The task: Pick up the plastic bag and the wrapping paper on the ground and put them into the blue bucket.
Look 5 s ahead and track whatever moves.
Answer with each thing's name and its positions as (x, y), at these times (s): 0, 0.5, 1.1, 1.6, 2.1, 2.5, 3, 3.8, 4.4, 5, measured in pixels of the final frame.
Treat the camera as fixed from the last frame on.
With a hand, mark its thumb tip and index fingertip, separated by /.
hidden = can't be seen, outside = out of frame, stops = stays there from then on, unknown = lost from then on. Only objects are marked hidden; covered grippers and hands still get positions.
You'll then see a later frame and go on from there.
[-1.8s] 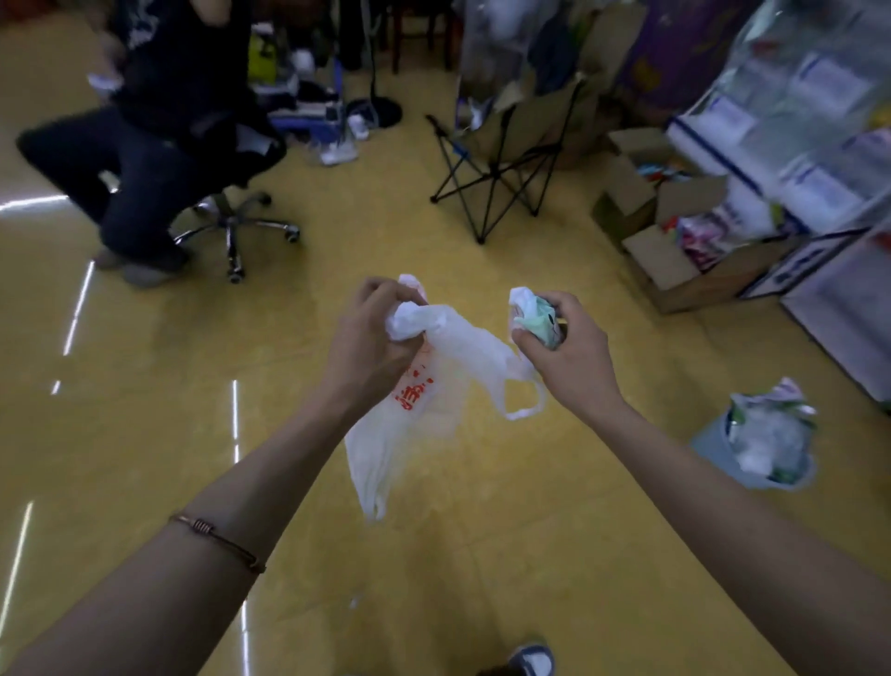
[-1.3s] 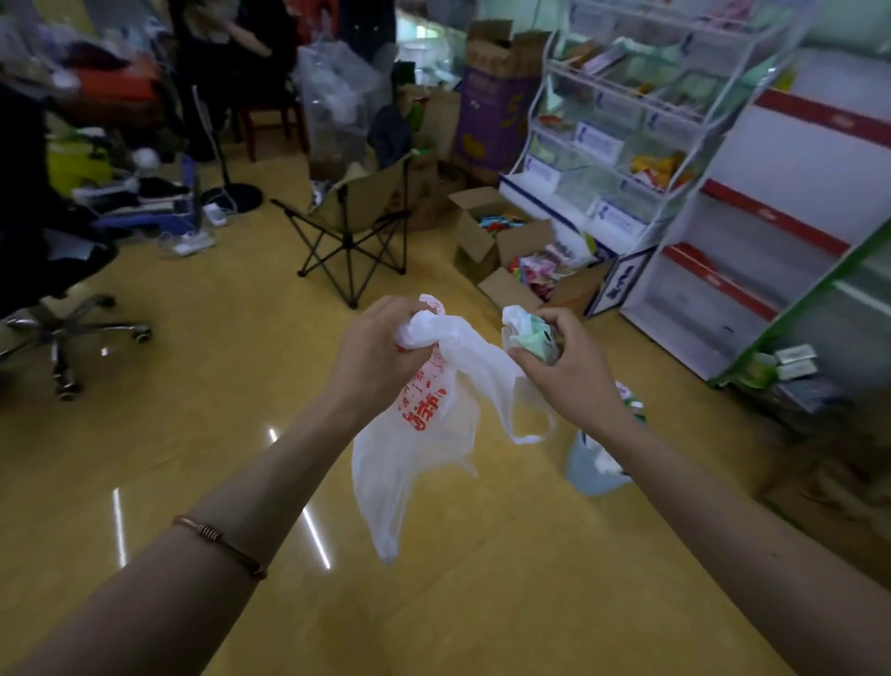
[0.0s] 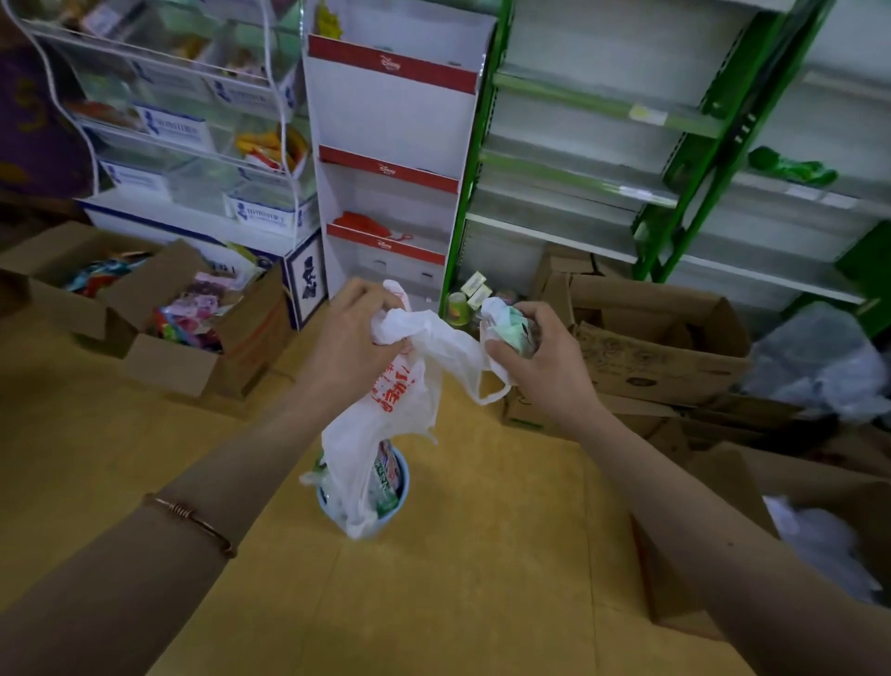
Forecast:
white plastic bag with red print: (397, 383) (397, 305) (334, 339) (324, 376) (325, 417) (337, 447) (356, 475) (348, 479) (341, 495) (340, 494)
crumpled pale green and white wrapping paper: (507, 326) (459, 237) (365, 261) (345, 302) (326, 357) (339, 407) (338, 445) (337, 451) (339, 456) (334, 461)
left hand: (401, 339)/(394, 312) (391, 267)/(383, 252) (310, 314)/(295, 302) (296, 355)/(286, 352) (298, 407)/(291, 408) (315, 441)/(309, 444) (338, 471)/(328, 475) (379, 471)/(329, 469) (390, 480)/(341, 467) (391, 481)/(338, 469)
right hand: (490, 337)/(505, 311) (447, 249)/(453, 230) (360, 272)/(358, 255) (342, 310)/(337, 298) (325, 362)/(313, 356) (340, 409)/(328, 406) (349, 441)/(332, 440) (348, 442)/(332, 444) (349, 449)/(336, 455) (347, 454)/(329, 458)

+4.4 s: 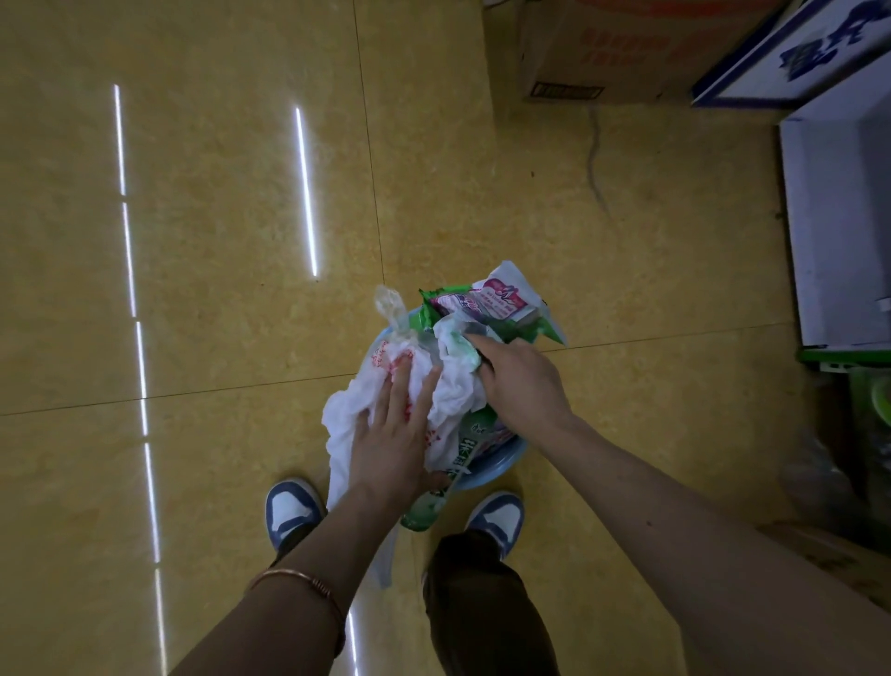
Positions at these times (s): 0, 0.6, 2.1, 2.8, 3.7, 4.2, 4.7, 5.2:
white plastic bag with red print: (383, 390) (382, 387) (387, 378) (380, 365) (377, 359) (386, 346) (394, 358) (400, 358)
crumpled pale green and white wrapping paper: (459, 342) (448, 336) (443, 330) hidden hidden hidden hidden hidden
left hand: (457, 472)/(433, 363) (453, 478)/(424, 360) (409, 435)/(413, 375) (412, 432)/(411, 383) (419, 425)/(404, 362) (414, 394)/(413, 347) (396, 378)/(380, 349) (373, 390)/(380, 382)
right hand: (484, 357)/(462, 330) (469, 356)/(451, 318) (434, 439)/(458, 327) (436, 431)/(457, 341) (429, 432)/(474, 337) (435, 426)/(478, 330) (435, 446)/(471, 345) (435, 451)/(456, 356)

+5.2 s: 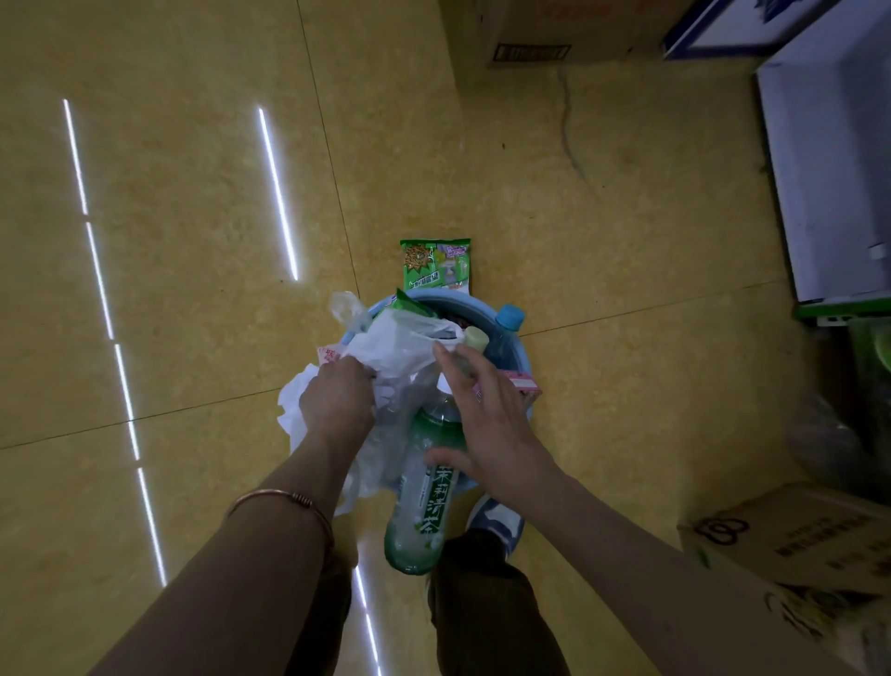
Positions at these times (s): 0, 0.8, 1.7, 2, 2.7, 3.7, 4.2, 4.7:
white plastic bag with red print: (376, 355) (364, 350) (373, 355) (319, 362) stops
left hand: (346, 394)/(355, 384) (383, 398)/(357, 395) (401, 388)/(340, 306) (394, 413)/(342, 329) (544, 434)/(513, 370) (538, 336)/(524, 296) (511, 368)/(494, 309) (490, 341)/(484, 321)
right hand: (418, 456)/(430, 346) (431, 434)/(466, 348) (488, 422)/(531, 325) (524, 427)/(561, 319) (701, 364)/(729, 244) (558, 266)/(551, 205) (479, 289)/(456, 239) (460, 302)/(445, 269)

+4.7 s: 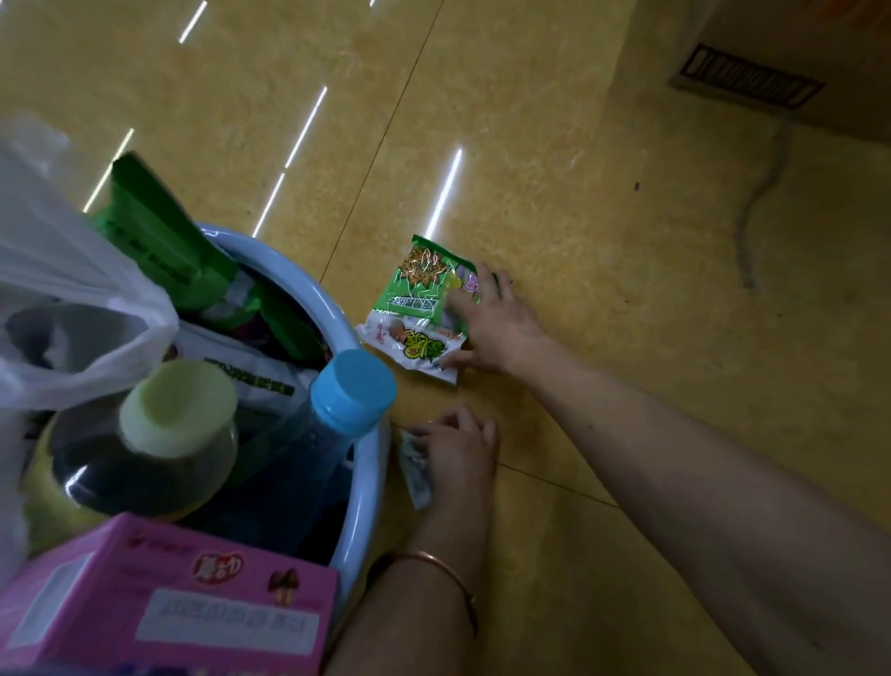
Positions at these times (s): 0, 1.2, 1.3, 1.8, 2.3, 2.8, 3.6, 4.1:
crumpled pale green and white wrapping paper: (415, 467) hidden hidden hidden hidden hidden outside outside
green snack packet: (422, 307) outside hidden hidden (32, 232) (108, 271) (72, 247) outside

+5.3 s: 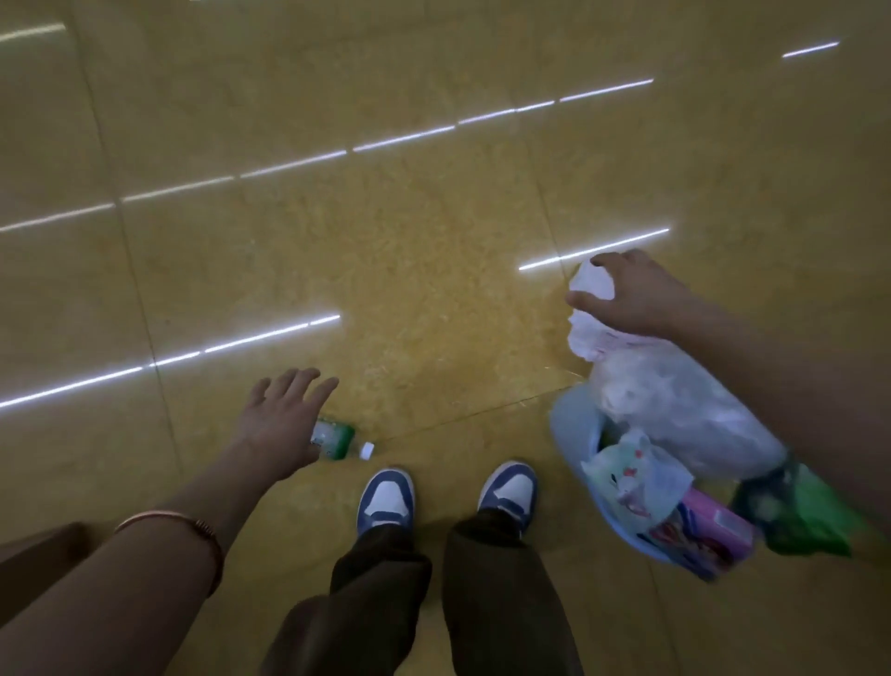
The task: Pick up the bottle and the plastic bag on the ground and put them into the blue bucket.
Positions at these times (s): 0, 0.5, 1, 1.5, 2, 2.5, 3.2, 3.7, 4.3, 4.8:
white plastic bag with red print: (596, 323) (617, 329) (557, 338) (521, 303) outside outside outside (724, 514) (687, 490) (700, 498)
green tea bottle with white cap: (326, 438) (307, 429) (370, 372) (460, 319) outside outside outside (840, 382) (720, 431) (692, 447)
left hand: (321, 442)/(333, 368) (309, 436)/(328, 393) (381, 391)/(374, 357) (495, 305)/(483, 294) outside outside outside outside/(796, 351) (766, 441)/(695, 405) (695, 479)/(682, 424)
right hand: (562, 299)/(591, 263) (549, 303)/(581, 280) (523, 308)/(530, 306) (542, 233)/(535, 238) outside outside outside (783, 527)/(788, 520) (737, 500)/(747, 518) (733, 504)/(744, 516)

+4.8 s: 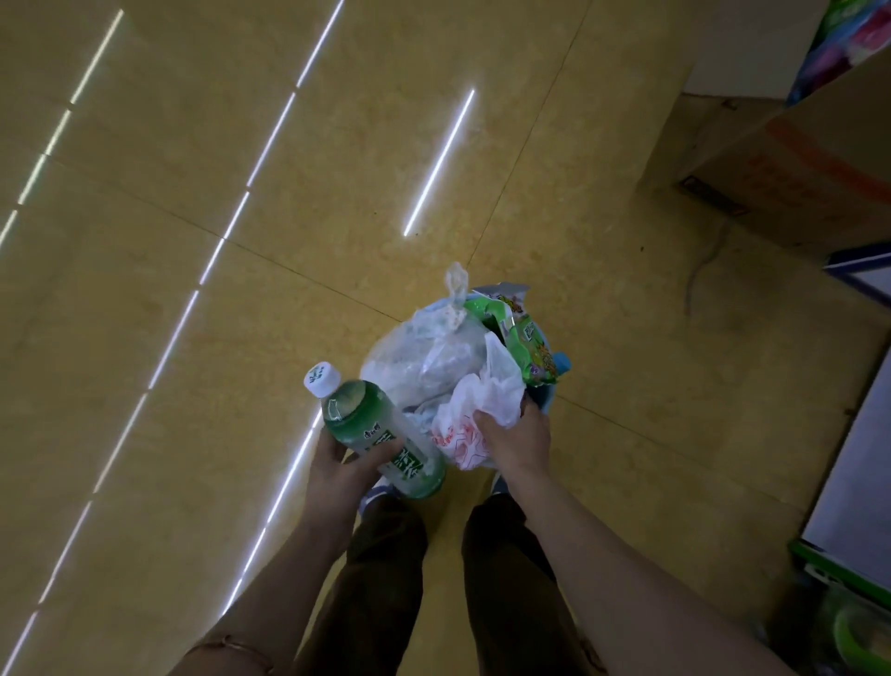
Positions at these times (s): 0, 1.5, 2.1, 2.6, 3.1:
green tea bottle with white cap: (381, 435) (413, 394) (437, 389) (464, 367) (465, 364)
left hand: (396, 453)/(376, 419) (427, 433)/(393, 383) (440, 424)/(412, 371) (445, 400)/(428, 363) (448, 400)/(435, 352)
right hand: (471, 410)/(504, 395) (482, 386)/(569, 365) (474, 376)/(499, 341) (490, 368)/(504, 339) (478, 351)/(521, 287)

